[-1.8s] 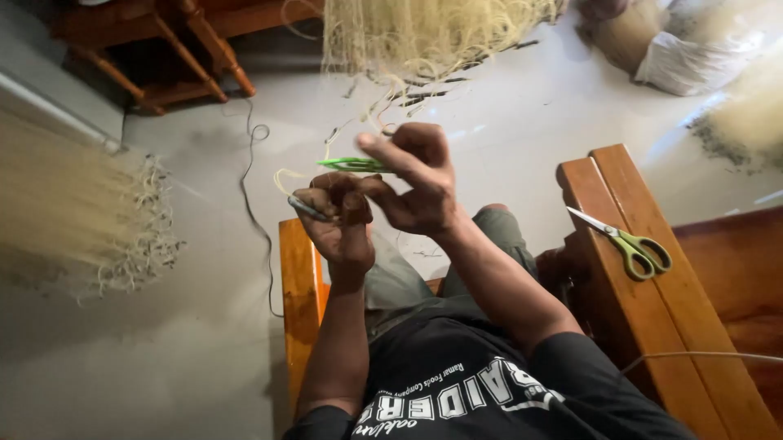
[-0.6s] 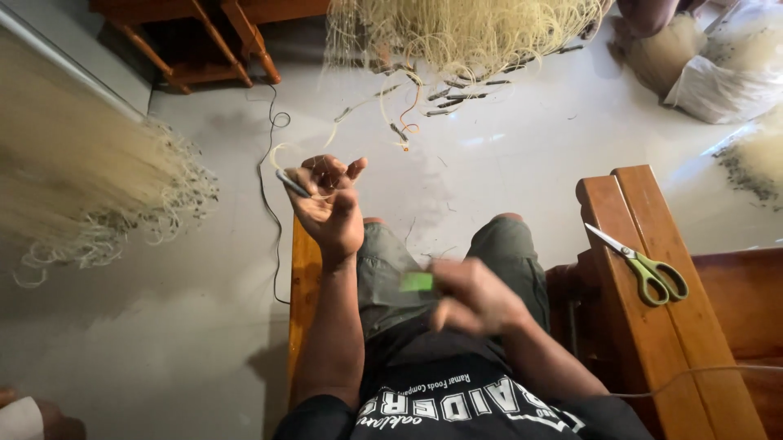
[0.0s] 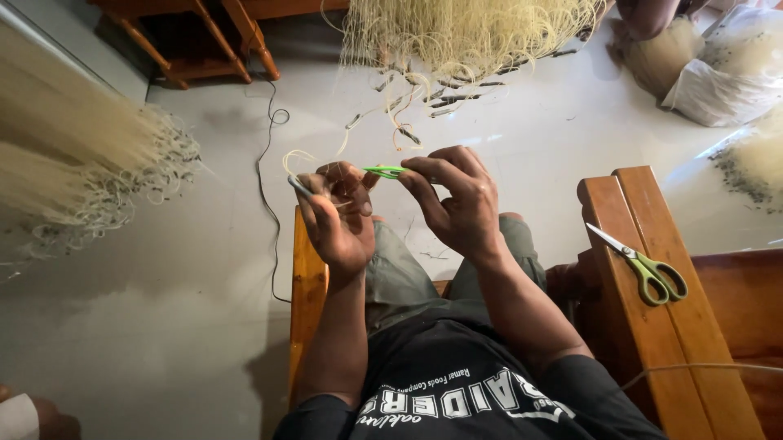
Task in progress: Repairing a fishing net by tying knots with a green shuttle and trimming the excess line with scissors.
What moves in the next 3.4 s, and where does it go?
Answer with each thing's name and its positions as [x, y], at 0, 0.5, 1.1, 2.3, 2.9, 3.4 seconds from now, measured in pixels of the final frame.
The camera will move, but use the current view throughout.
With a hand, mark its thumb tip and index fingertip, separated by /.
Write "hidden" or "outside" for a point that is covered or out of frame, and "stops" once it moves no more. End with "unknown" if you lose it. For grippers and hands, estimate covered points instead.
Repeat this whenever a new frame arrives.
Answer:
green netting shuttle: [401, 174] [600, 275] [425, 283] [429, 321] [482, 164] [468, 142]
pale fishing net with lead weights: [455, 43] [448, 43] [439, 51] [485, 13] [484, 13] [476, 6]
left hand: [314, 200]/[327, 193] [337, 180]/[321, 190] [332, 196]/[314, 205] [375, 188]/[328, 200] [373, 158]/[346, 179] [369, 156]/[344, 187]
right hand: [402, 174]/[402, 163] [600, 273]/[570, 270] [415, 283]/[398, 270] [424, 317]/[398, 318] [488, 160]/[484, 134] [446, 141]/[453, 136]

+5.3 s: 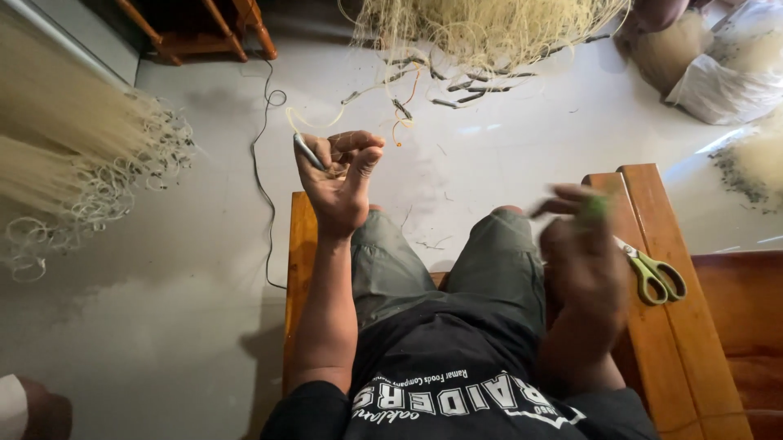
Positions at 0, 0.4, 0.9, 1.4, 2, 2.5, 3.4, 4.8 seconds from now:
green netting shuttle: [593, 210] [427, 267] [434, 294] [466, 94] [454, 85] [378, 170] [442, 267] [504, 140]
pale fishing net with lead weights: [471, 37] [475, 41] [472, 36] [465, 15] [455, 11] [487, 19] [492, 25] [501, 11]
left hand: [378, 148]/[333, 163] [382, 152]/[339, 172] [392, 165]/[336, 181] [342, 148]/[320, 181] [342, 150]/[320, 184] [388, 174]/[352, 176] [392, 146]/[358, 171] [376, 137]/[377, 145]
right hand: [561, 223]/[559, 192] [414, 275]/[408, 271] [436, 315]/[405, 270] [418, 107]/[437, 82] [404, 98]/[424, 76] [385, 174]/[375, 152] [428, 273]/[423, 260] [468, 125]/[457, 117]

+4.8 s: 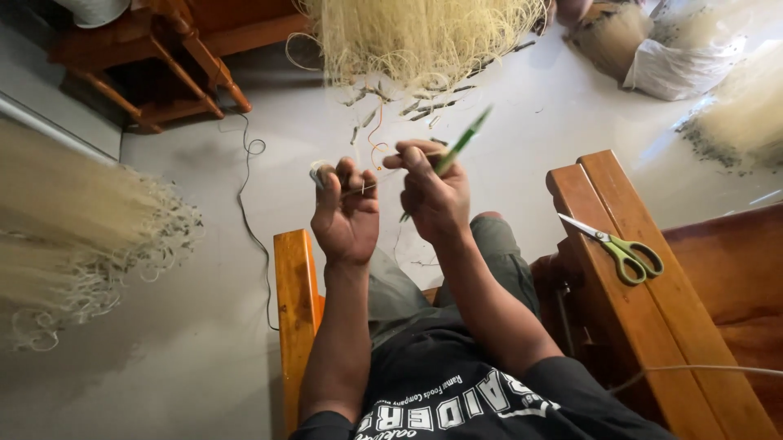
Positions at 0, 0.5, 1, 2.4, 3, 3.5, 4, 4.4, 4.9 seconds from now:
green netting shuttle: [448, 159] [485, 176] [496, 168] [394, 207] [357, 204] [324, 201] [362, 201] [397, 208] [402, 214]
green-handled scissors: [613, 244] [613, 244] [613, 244] [613, 244] [613, 244] [616, 245] [561, 216] [456, 208] [453, 201]
pale fishing net with lead weights: [418, 49] [413, 35] [414, 34] [421, 52] [406, 48] [390, 50] [416, 42] [423, 46] [422, 47]
left hand: [332, 176]/[334, 182] [377, 150]/[445, 122] [375, 151]/[383, 127] [394, 199]/[379, 179] [316, 186]/[337, 188] [285, 186]/[304, 190] [331, 186]/[350, 187] [363, 187]/[383, 191] [372, 196]/[393, 200]
right hand: [412, 152]/[402, 145] [447, 161]/[442, 149] [460, 153]/[454, 143] [400, 212]/[403, 199] [617, 218]/[616, 207] [633, 268]/[636, 240] [562, 235]/[570, 201] [471, 227]/[466, 188] [463, 218]/[461, 182]

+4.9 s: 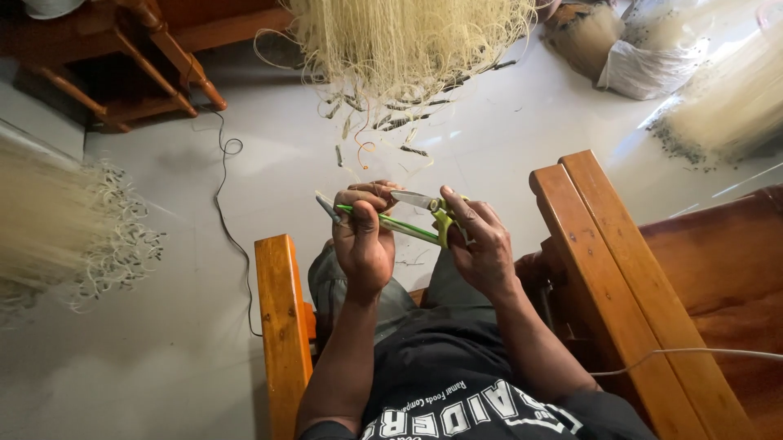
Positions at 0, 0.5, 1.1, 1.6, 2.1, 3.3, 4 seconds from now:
green netting shuttle: [389, 222] [388, 223] [391, 223] [346, 221] [351, 234] [354, 227] [350, 227]
green-handled scissors: [440, 209] [444, 207] [445, 204] [445, 200] [434, 194] [470, 178] [470, 174]
left hand: [357, 205]/[379, 207] [354, 206]/[376, 208] [354, 203]/[377, 209] [289, 196]/[316, 206] [298, 211]/[325, 220] [337, 184]/[318, 212] [337, 185]/[324, 214]
right hand: [450, 223]/[447, 187] [445, 219]/[449, 183] [445, 212]/[444, 178] [437, 212]/[452, 173] [430, 200]/[443, 161] [420, 183]/[447, 162] [414, 184]/[440, 160]

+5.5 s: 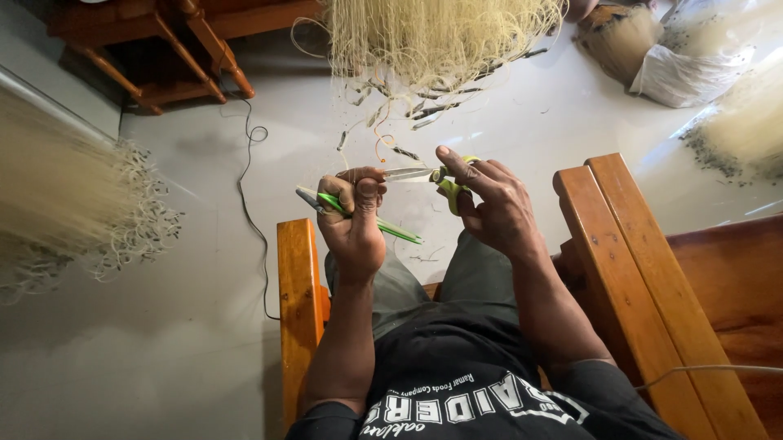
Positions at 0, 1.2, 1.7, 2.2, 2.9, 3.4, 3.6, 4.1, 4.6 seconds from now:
green netting shuttle: [369, 219] [303, 203] [294, 205] [396, 193] [518, 165] [498, 167] [491, 161] [487, 127] [634, 123]
green-handled scissors: [442, 178] [597, 211] [603, 230] [626, 229] stops
pale fishing net with lead weights: [438, 46] [421, 44] [421, 42] [441, 37] [431, 41] [430, 52] [427, 56] [423, 73] [421, 72]
left hand: [370, 180]/[359, 209] [268, 160]/[268, 172] [263, 160]/[257, 179] [421, 173]/[403, 189] [344, 180]/[357, 162] [452, 223]/[426, 163] [461, 229]/[432, 162] [449, 237]/[417, 168] [414, 195]/[379, 169]
right hand: [461, 191]/[440, 151] [595, 213]/[605, 206] [626, 243]/[622, 211] [429, 208]/[425, 188] [523, 165]/[521, 158] [504, 170]/[495, 162] [495, 165]/[485, 158] [490, 144]/[480, 134] [650, 122]/[662, 97]

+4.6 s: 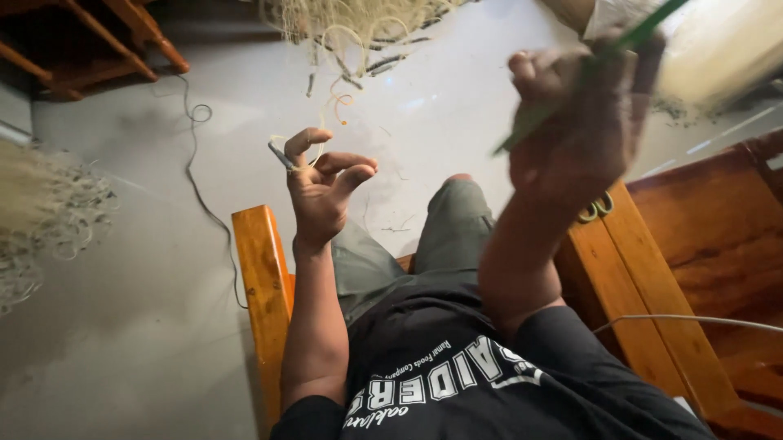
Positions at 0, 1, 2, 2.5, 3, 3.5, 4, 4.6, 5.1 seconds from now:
green netting shuttle: [593, 67] [606, 115] [389, 186] [402, 142] [396, 138] [384, 136] [382, 135] [378, 136] [344, 115]
pale fishing net with lead weights: [361, 24] [354, 18] [366, 10] outside outside outside outside outside [353, 0]
left hand: [370, 167]/[327, 141] [336, 187]/[300, 179] [357, 190]/[311, 170] [218, 167]/[137, 132] [240, 134]/[255, 110] [221, 146]/[225, 138] [182, 170]/[181, 168] [245, 166]/[230, 181] [276, 160]/[266, 183]
right hand: [609, 65]/[622, 36] [616, 109]/[584, 108] [358, 188]/[356, 180] [342, 155]/[341, 147] [340, 151]/[339, 145] [333, 149]/[333, 145] [333, 152]/[332, 148] [325, 152]/[327, 150] [300, 141]/[299, 144]

